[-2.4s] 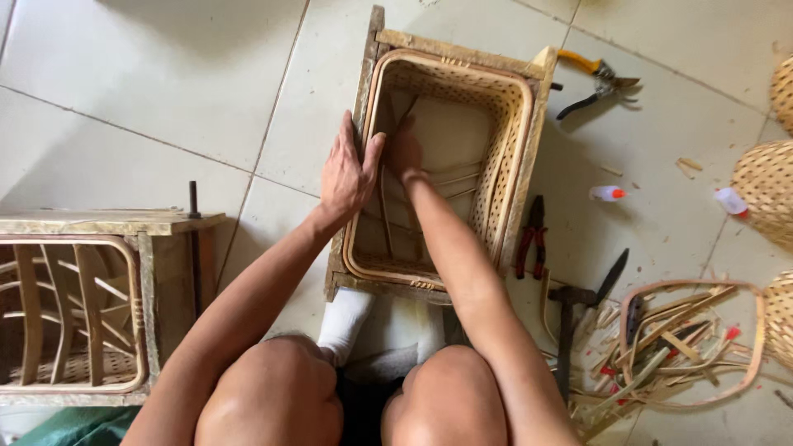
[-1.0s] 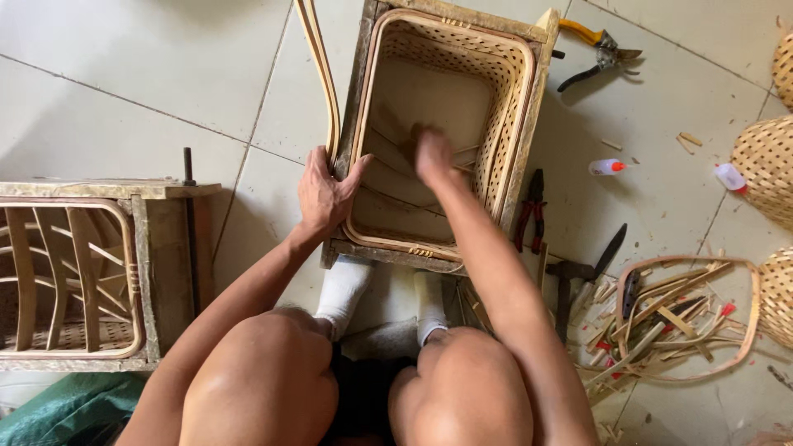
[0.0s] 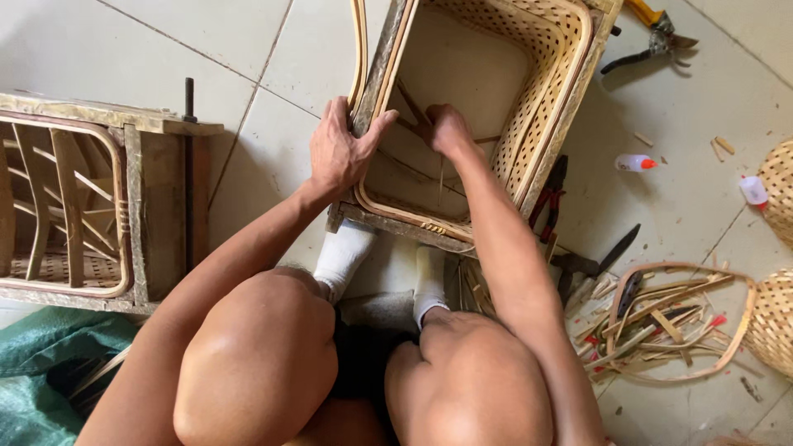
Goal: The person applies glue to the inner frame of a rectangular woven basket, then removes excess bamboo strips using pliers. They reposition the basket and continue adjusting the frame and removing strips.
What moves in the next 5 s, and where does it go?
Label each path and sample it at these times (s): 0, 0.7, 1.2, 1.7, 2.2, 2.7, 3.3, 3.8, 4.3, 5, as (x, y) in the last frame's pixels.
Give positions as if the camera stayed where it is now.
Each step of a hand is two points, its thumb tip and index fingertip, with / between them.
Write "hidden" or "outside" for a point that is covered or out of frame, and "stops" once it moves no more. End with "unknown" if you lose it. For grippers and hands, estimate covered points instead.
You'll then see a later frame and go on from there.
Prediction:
bunch of bent bamboo strips: (359, 56) (358, 36) (366, 39) (362, 33) (466, 131) (310, 27) (347, 45) (305, 18) (217, 86) outside
left hand: (392, 114)/(351, 114) (392, 112)/(354, 108) (396, 116)/(357, 116) (384, 109)/(353, 118) (443, 209)/(424, 185) (363, 110)/(350, 116) (393, 122)/(354, 112) (372, 95)/(368, 109) (277, 142)/(284, 147) (196, 5)/(191, 0)
right hand: (414, 128)/(423, 126) (452, 67)/(452, 78) (399, 169)/(413, 158) (439, 92)/(439, 107) (440, 104)/(415, 100) (434, 64)/(422, 75) (444, 38)/(420, 58) (769, 146)/(663, 245) (518, 139)/(513, 120) (512, 240)/(538, 226)

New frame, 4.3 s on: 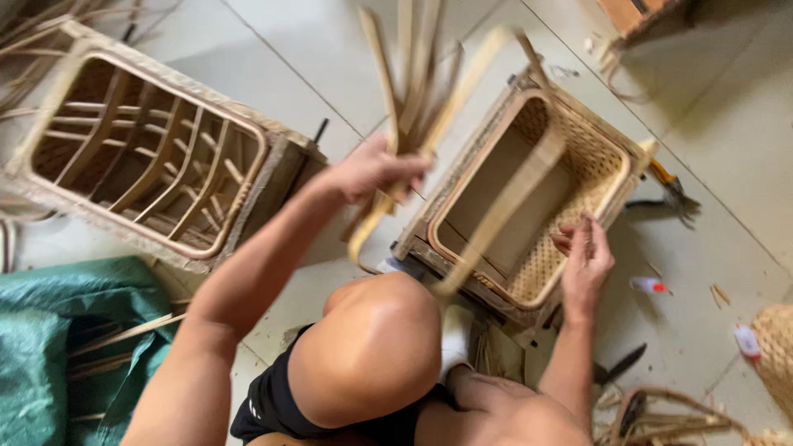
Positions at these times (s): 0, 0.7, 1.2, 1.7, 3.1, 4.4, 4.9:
wooden mold holding a rectangular woven basket: (530, 201) (530, 201) (530, 201) (515, 218) (524, 211) (514, 218) (500, 207)
bunch of bent bamboo strips: (409, 111) (437, 28) hidden hidden hidden (376, 100) (376, 100)
dark metal socket wrench: hidden hidden hidden hidden outside (633, 427) (541, 357)
left hand: (429, 159)/(424, 166) (361, 66)/(360, 62) (412, 268)/(422, 252) (426, 279)/(443, 255) (433, 265)/(449, 242) (415, 276)/(403, 240) (411, 269)/(402, 260)
right hand: (581, 223)/(576, 210) (547, 314)/(571, 309) (524, 409)/(534, 407) (492, 445)/(502, 441) outside (619, 423)/(625, 423) (546, 372)/(548, 355)

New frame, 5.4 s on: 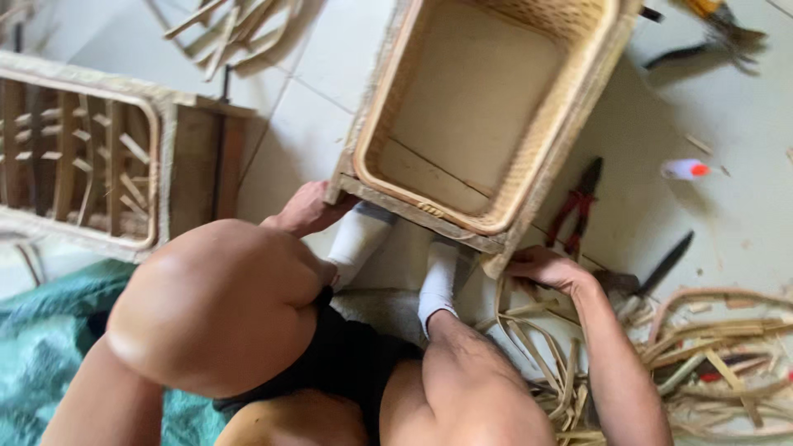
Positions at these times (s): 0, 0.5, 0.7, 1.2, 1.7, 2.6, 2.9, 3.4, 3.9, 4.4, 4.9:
wooden mold holding a rectangular woven basket: (483, 99) (490, 92) (486, 93) (460, 82) (464, 97) (438, 108) (432, 107) (452, 109) (450, 109) stops
dark metal socket wrench: (520, 263) hidden hidden hidden hidden (673, 47) (647, 2) (623, 7) (619, 2) (614, 13) (621, 7)
left hand: (357, 198)/(351, 195) (355, 201)/(348, 192) (356, 200)/(348, 192) (347, 193)/(336, 189) (348, 194)/(336, 175) outside outside outside outside outside outside
right hand: (506, 266)/(506, 271) (493, 261)/(511, 274) (487, 271)/(499, 278) (481, 259)/(495, 259) (478, 272)/(490, 280) (646, 81)/(660, 62) (624, 41)/(623, 20) (592, 50)/(604, 58) (590, 41)/(598, 51) (591, 52)/(596, 56) (588, 39)/(599, 44)

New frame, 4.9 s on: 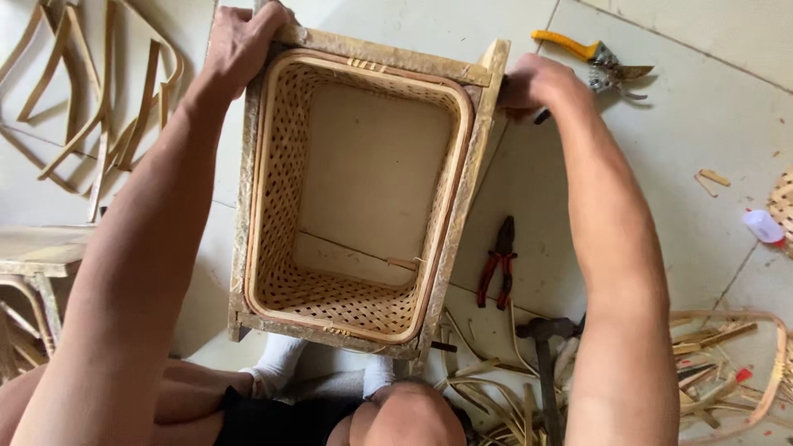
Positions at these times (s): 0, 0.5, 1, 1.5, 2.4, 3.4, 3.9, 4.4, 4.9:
wooden mold holding a rectangular woven basket: (359, 196) (354, 198) (351, 204) (342, 205) (375, 202) (368, 190) (362, 178) (373, 208) (392, 200)
dark metal socket wrench: (507, 87) (505, 79) (499, 97) (529, 160) (548, 176) stops
left hand: (278, 14)/(285, 30) (266, 10)/(280, 29) (274, 25)/(279, 34) (272, 17)/(280, 34) (282, 11)/(295, 28) (289, 5)/(300, 30) outside/(299, 22) (271, 185)/(265, 126) (291, 323)/(288, 302)
right hand: (492, 94)/(503, 100) (501, 92)/(505, 72) (517, 121)/(527, 79) (532, 152)/(547, 135) (549, 52)/(531, 36) (547, 65)/(537, 46) (548, 74)/(548, 49) (487, 305)/(496, 282) (448, 338)/(469, 337)

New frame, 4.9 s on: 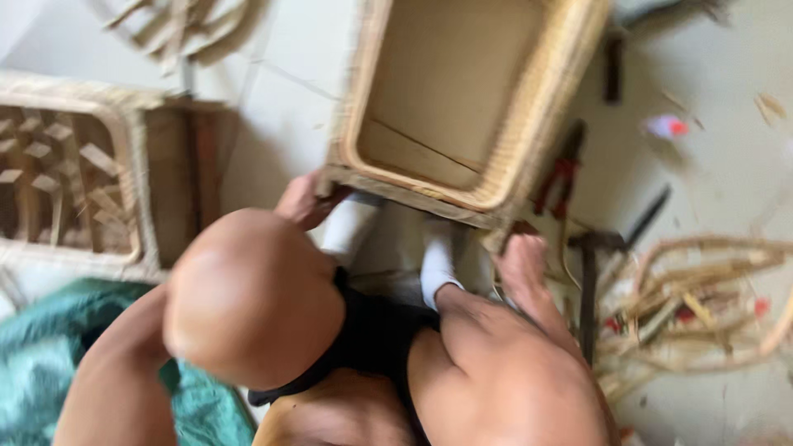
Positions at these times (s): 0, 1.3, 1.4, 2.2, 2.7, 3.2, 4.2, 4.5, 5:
wooden mold holding a rectangular woven basket: (461, 81) (428, 68) (423, 69) (438, 69) (465, 59) (462, 69) (419, 66) (433, 68) (440, 60)
dark metal socket wrench: (612, 68) (580, 206) (557, 214) (518, 216) (523, 212) (527, 209) (511, 184) (515, 195) (513, 179)
left hand: (349, 193)/(345, 177) (335, 143)/(325, 150) (335, 142)/(326, 148) (339, 143)/(328, 149) (340, 152)/(323, 154) (336, 157)/(328, 146) (342, 151)/(340, 137) (341, 155)/(336, 142) (346, 155)/(336, 146)
right hand: (486, 245)/(506, 245) (570, 215)/(570, 195) (552, 225)/(550, 206) (488, 217)/(497, 221) (488, 218)/(493, 215) (539, 225)/(541, 222) (516, 206)/(512, 205) (508, 199)/(505, 202) (506, 203)/(511, 202)

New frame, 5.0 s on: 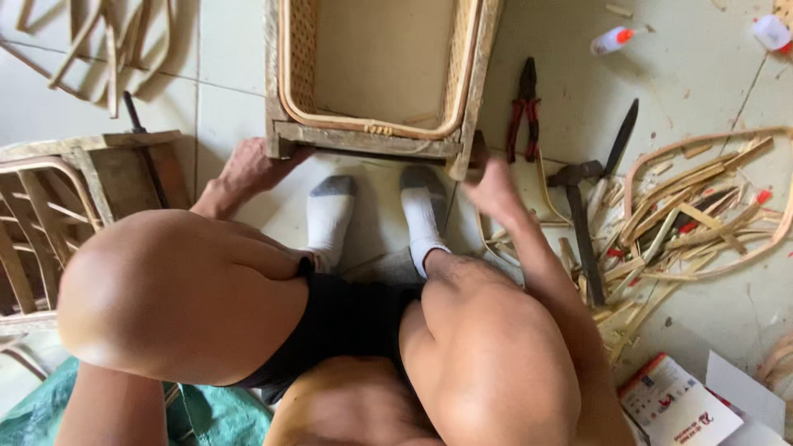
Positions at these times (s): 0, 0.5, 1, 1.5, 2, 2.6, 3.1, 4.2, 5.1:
wooden mold holding a rectangular woven basket: (378, 50) (377, 50) (382, 46) (382, 41) (380, 54) (377, 48) (367, 44) outside outside
dark metal socket wrench: (478, 151) (481, 172) (492, 155) (495, 158) (498, 161) (494, 166) hidden hidden hidden
hammer: (580, 221) (580, 221) (580, 221) (580, 221) (580, 221) (580, 221) (568, 220) (428, 195) (415, 70)
left hand: (306, 157)/(297, 152) (312, 154)/(295, 151) (312, 156)/(295, 153) (309, 155)/(291, 151) (311, 152)/(292, 148) (312, 150)/(293, 126) (303, 150)/(280, 112) (318, 155)/(284, 114) (303, 155)/(277, 104)
right hand: (477, 176)/(482, 174) (469, 181)/(488, 172) (488, 150)/(493, 143) (496, 155)/(507, 151) (497, 162)/(503, 167) (559, 193)/(586, 171) (529, 262)/(540, 254) (446, 219)/(450, 210) (445, 60)/(434, 53)

